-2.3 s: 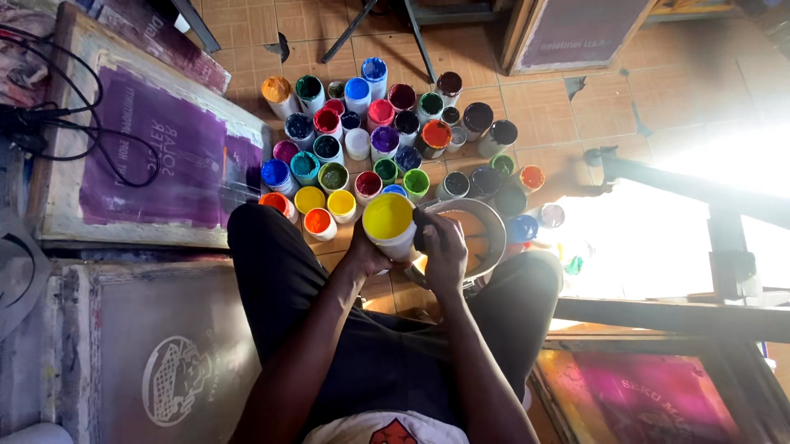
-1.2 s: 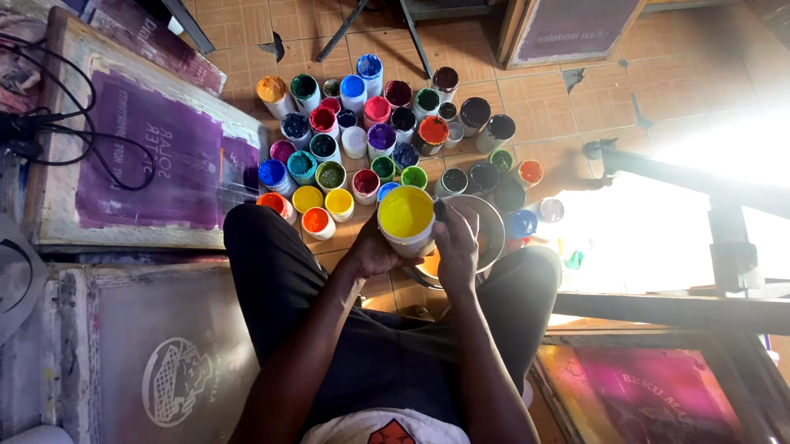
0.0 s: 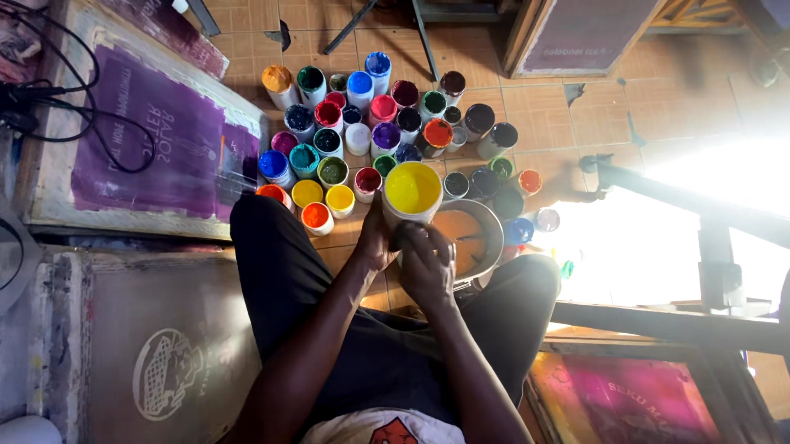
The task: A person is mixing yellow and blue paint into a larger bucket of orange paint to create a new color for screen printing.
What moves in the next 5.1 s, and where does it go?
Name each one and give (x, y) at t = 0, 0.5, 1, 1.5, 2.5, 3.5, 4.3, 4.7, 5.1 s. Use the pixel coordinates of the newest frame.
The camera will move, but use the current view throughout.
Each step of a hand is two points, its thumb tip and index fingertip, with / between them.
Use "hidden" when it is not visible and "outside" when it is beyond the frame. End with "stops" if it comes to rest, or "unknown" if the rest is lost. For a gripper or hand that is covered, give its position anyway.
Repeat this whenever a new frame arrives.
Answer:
white jar of yellow paint: (411, 197) (424, 198) (433, 205) (433, 193) (438, 185) (459, 196) (455, 201) (452, 209) (449, 210)
small dark scrubbing sponge: (406, 234) (466, 230) (459, 228) (428, 234) (412, 224) (409, 222) (488, 216) (499, 204) (495, 191)
left hand: (381, 188)/(408, 195) (389, 189)/(408, 191) (401, 199)/(423, 200) (400, 195)/(420, 197) (395, 190)/(409, 183) (406, 200)/(417, 186) (407, 200)/(424, 183) (416, 214)/(434, 182) (414, 219)/(432, 183)
right hand: (407, 244)/(403, 240) (467, 233)/(474, 229) (463, 220)/(469, 210) (439, 242)/(440, 235) (419, 231)/(414, 227) (418, 233)/(408, 218) (456, 229)/(478, 229) (475, 231)/(498, 228) (507, 217)/(523, 211)

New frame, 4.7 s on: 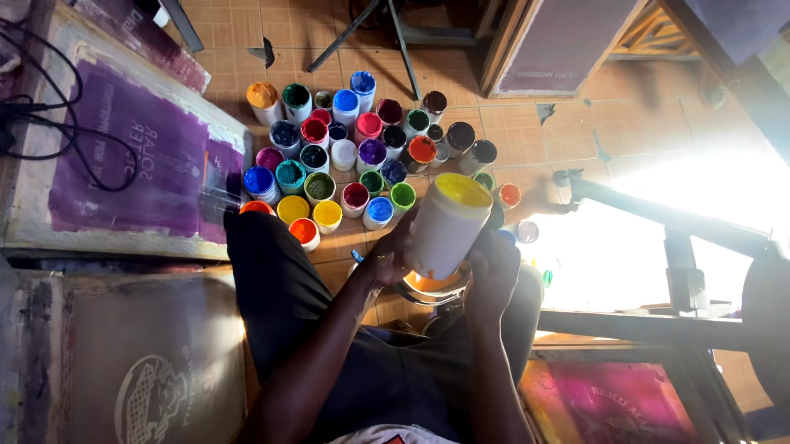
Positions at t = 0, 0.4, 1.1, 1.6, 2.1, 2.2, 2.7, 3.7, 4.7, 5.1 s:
white jar of yellow paint: (448, 224) (445, 225) (438, 213) (436, 209) (441, 214) (439, 208) (439, 216) (435, 213) (423, 215) (416, 211)
small dark scrubbing sponge: (494, 220) (489, 207) (435, 266) (428, 256) (435, 242) (424, 251) (431, 261) (440, 258) (447, 260) (438, 260)
left hand: (415, 230)/(430, 198) (413, 235)/(428, 200) (410, 226)/(419, 191) (411, 225)/(415, 190) (415, 232)/(416, 192) (413, 230)/(413, 189) (414, 233)/(412, 193) (414, 229)/(410, 193) (411, 227)/(410, 198) (404, 226)/(403, 198)
right hand: (471, 245)/(493, 242) (501, 231)/(516, 225) (434, 284)/(423, 270) (432, 273)/(419, 255) (440, 261)/(425, 245) (432, 269)/(420, 253) (431, 278)/(420, 261) (442, 264)/(429, 261) (452, 258)/(455, 248) (439, 258)/(439, 248)

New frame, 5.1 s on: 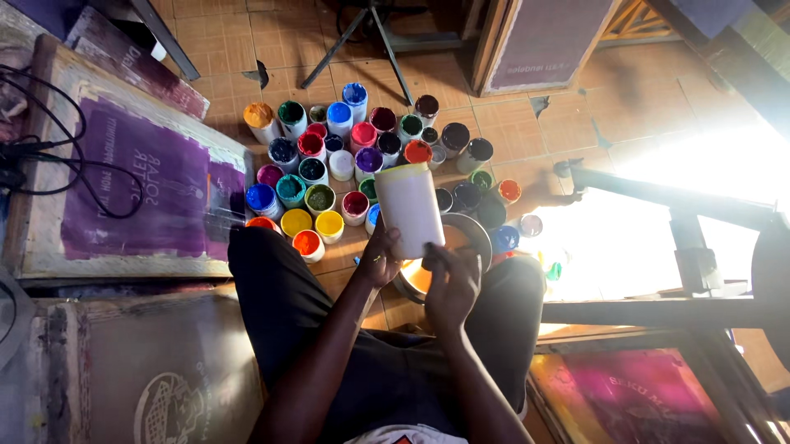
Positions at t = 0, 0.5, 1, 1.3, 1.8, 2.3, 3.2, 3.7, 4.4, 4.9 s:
white jar of yellow paint: (410, 211) (410, 208) (405, 209) (407, 210) (413, 216) (414, 219) (412, 215) (418, 216) (432, 239) (404, 223)
small dark scrubbing sponge: (432, 257) (433, 252) (424, 256) (443, 249) (443, 252) (442, 257) (434, 262) (430, 266) (439, 250) (445, 240)
left hand: (399, 226)/(396, 199) (397, 229)/(399, 201) (389, 230)/(394, 209) (392, 229)/(399, 206) (399, 234)/(409, 213) (400, 236)/(409, 215) (411, 251)/(381, 197) (416, 257)/(393, 202) (423, 272)/(412, 214) (415, 257)/(407, 218)
right hand: (434, 255)/(433, 244) (432, 255)/(434, 248) (426, 266)/(420, 262) (443, 259)/(435, 253) (438, 266)/(434, 261) (442, 267)/(435, 262) (440, 263)/(441, 259) (442, 265)/(442, 261) (463, 249)/(465, 242) (446, 240)/(449, 236)

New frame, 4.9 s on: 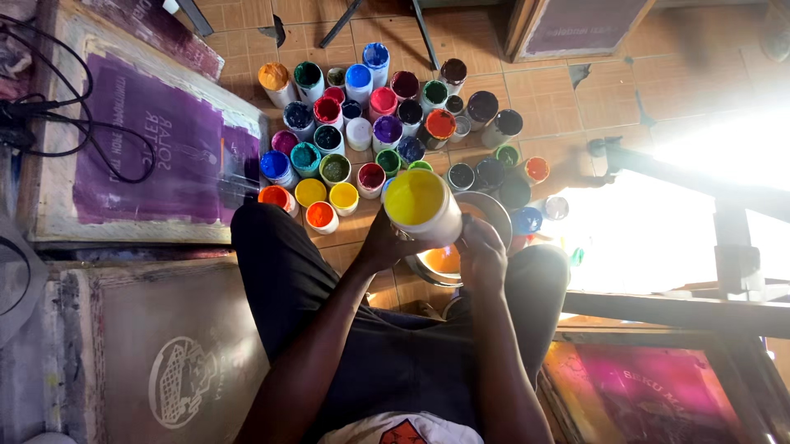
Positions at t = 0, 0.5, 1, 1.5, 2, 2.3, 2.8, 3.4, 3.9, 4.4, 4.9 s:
white jar of yellow paint: (422, 208) (421, 203) (411, 190) (404, 185) (391, 184) (385, 181) (353, 186) (347, 210) (334, 202) (350, 230) (354, 226)
small dark scrubbing sponge: (465, 226) (452, 226) (437, 227) (427, 218) (425, 207) (402, 228) (448, 207) (426, 213) (385, 220) (391, 231) (397, 235)
left hand: (433, 245)/(426, 203) (435, 241)/(414, 194) (429, 229)/(403, 183) (417, 227)/(397, 190) (409, 218)/(386, 184) (401, 214)/(377, 185) (373, 218)/(343, 194) (365, 240)/(344, 219) (353, 238)/(342, 233) (359, 263)/(358, 264) (352, 262)/(351, 261)
right hand: (467, 226)/(470, 222) (458, 219)/(462, 216) (440, 230)/(444, 221) (431, 223)/(428, 216) (427, 215)/(421, 209) (407, 235)/(400, 228) (444, 202)/(450, 201) (432, 212)/(440, 202) (386, 228)/(386, 221) (398, 224)/(393, 226) (398, 230)/(396, 225)

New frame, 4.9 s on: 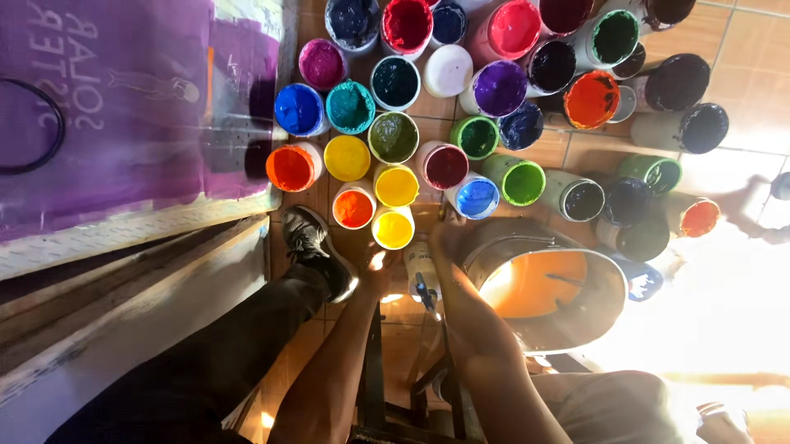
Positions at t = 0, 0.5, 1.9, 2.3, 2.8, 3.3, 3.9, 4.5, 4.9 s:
small dark scrubbing sponge: (444, 216) (423, 238) hidden hidden (495, 265) (501, 275) (511, 288) (501, 284) (502, 287)
left hand: (377, 243)/(377, 239) (366, 263)/(368, 259) (448, 343)/(439, 307) (469, 343)/(459, 307) (478, 326)/(467, 290) (482, 327)/(471, 291) (479, 321)/(470, 289) (482, 323)/(470, 288) (531, 329)/(501, 304)
right hand: (449, 211)/(448, 201) (439, 226)/(432, 234) (492, 259)/(498, 256) (486, 257)/(482, 256) (496, 262)/(491, 263) (491, 267)/(494, 267) (525, 265)/(509, 271) (516, 260)/(502, 268) (509, 272)/(504, 273)

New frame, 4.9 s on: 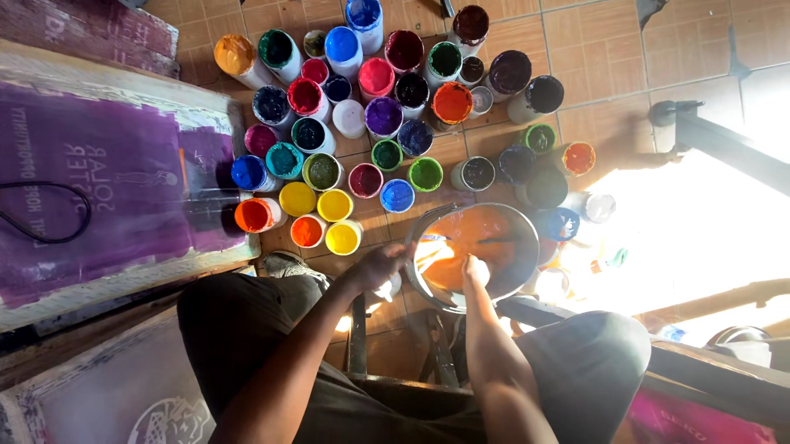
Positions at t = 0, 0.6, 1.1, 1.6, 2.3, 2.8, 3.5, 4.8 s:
small dark scrubbing sponge: (461, 270) (458, 270) (462, 262) (460, 254) hidden hidden hidden hidden
left hand: (414, 248)/(412, 252) (392, 208)/(432, 223) (415, 219)/(432, 239) (442, 228)/(436, 226) (447, 246)/(470, 260) (467, 274)/(460, 258) (463, 280)/(452, 255) (398, 246)/(450, 242)
right hand: (464, 257)/(464, 261) (470, 249)/(460, 256) (473, 250)/(462, 255) (462, 251)/(466, 250) (435, 294)/(436, 276) (468, 264)/(459, 257) (456, 269)/(449, 266) (487, 263)/(484, 261)

